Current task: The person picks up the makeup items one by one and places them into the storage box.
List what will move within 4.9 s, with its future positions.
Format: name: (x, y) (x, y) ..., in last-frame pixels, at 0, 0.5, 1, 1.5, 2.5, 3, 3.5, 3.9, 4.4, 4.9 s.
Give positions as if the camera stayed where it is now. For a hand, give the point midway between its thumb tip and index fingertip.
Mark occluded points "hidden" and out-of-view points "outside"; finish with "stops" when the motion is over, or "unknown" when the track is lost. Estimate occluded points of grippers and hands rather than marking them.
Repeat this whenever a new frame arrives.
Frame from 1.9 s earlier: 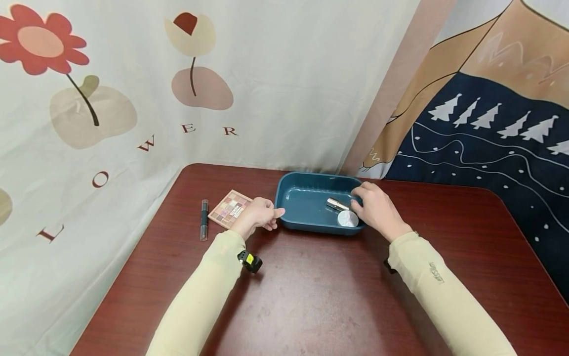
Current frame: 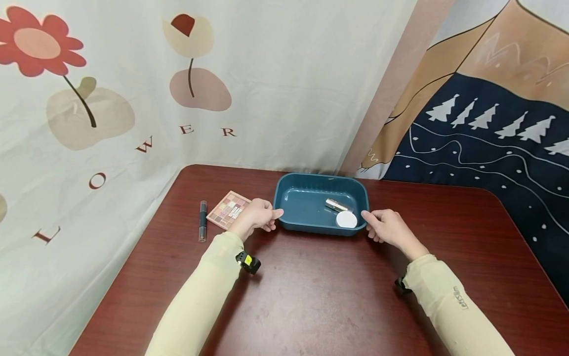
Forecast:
left hand: (270, 215) (270, 215) (270, 215) (269, 215) (262, 217) (252, 226) (239, 237) (229, 241) (229, 247) (229, 250)

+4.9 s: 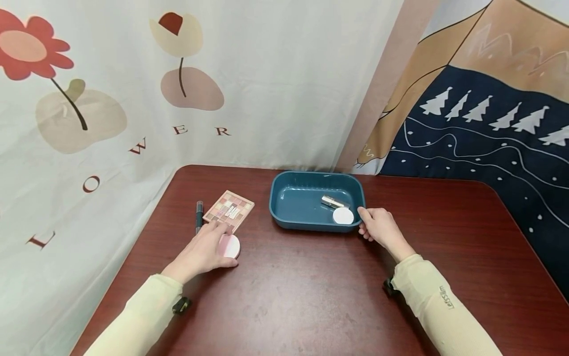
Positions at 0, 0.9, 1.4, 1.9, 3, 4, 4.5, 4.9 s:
round pink compact: (227, 248) (228, 246) (232, 241) (238, 236) (255, 223) (267, 217) (274, 214) (281, 213)
left hand: (225, 249) (224, 245) (228, 241) (235, 237) (253, 226) (265, 220) (271, 219) (277, 218)

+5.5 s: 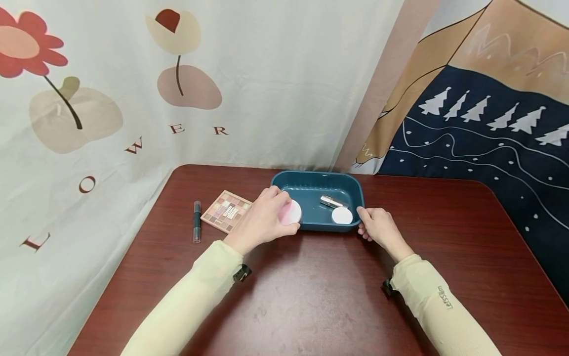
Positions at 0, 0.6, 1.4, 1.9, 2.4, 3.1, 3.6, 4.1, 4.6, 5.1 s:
round pink compact: (288, 213) (299, 212) (306, 209) (311, 207) (315, 207) (315, 208) (318, 208) (318, 212) stops
left hand: (286, 218) (296, 217) (303, 213) (310, 210) (315, 208) (315, 207) (319, 207) stops

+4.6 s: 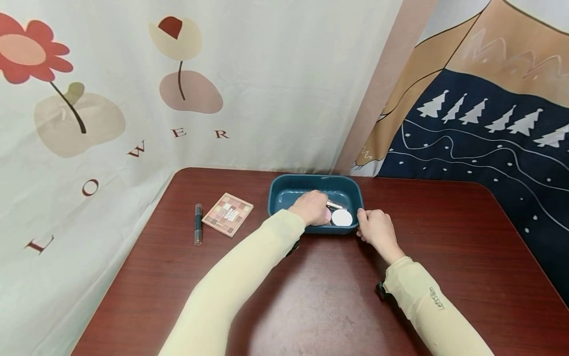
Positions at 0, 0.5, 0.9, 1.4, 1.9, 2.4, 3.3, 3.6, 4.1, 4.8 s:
left hand: (318, 211) (320, 209) (321, 208) (323, 207) (317, 205) (301, 202) (252, 199) (244, 201) (234, 204) (227, 208)

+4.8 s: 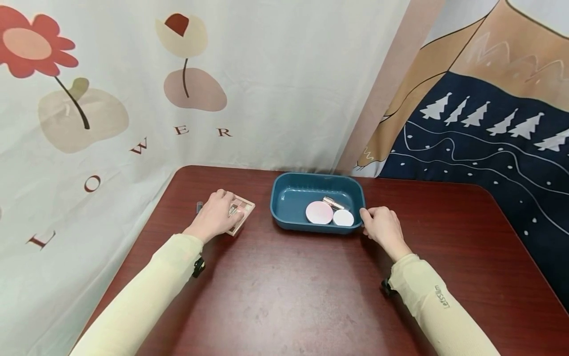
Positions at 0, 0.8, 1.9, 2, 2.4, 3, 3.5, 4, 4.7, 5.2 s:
square eyeshadow palette: (229, 213) (230, 213) (230, 212) (231, 212) (231, 212) (231, 210) (235, 206) (239, 202) (248, 195) (258, 193)
left hand: (229, 206) (229, 211) (228, 211) (227, 211) (227, 213) (226, 212) (229, 208) (233, 200) (241, 195) (253, 191)

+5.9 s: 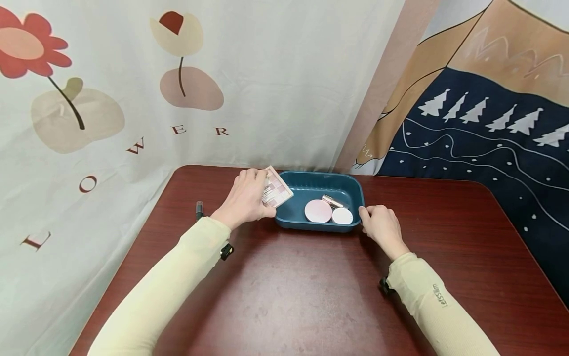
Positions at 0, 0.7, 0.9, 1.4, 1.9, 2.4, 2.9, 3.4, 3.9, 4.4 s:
square eyeshadow palette: (268, 192) (279, 192) (280, 192) (284, 193) (288, 193) (293, 195) (300, 195) stops
left hand: (262, 192) (274, 193) (276, 194) (282, 193) (287, 193) (291, 195) (298, 195) (300, 197) stops

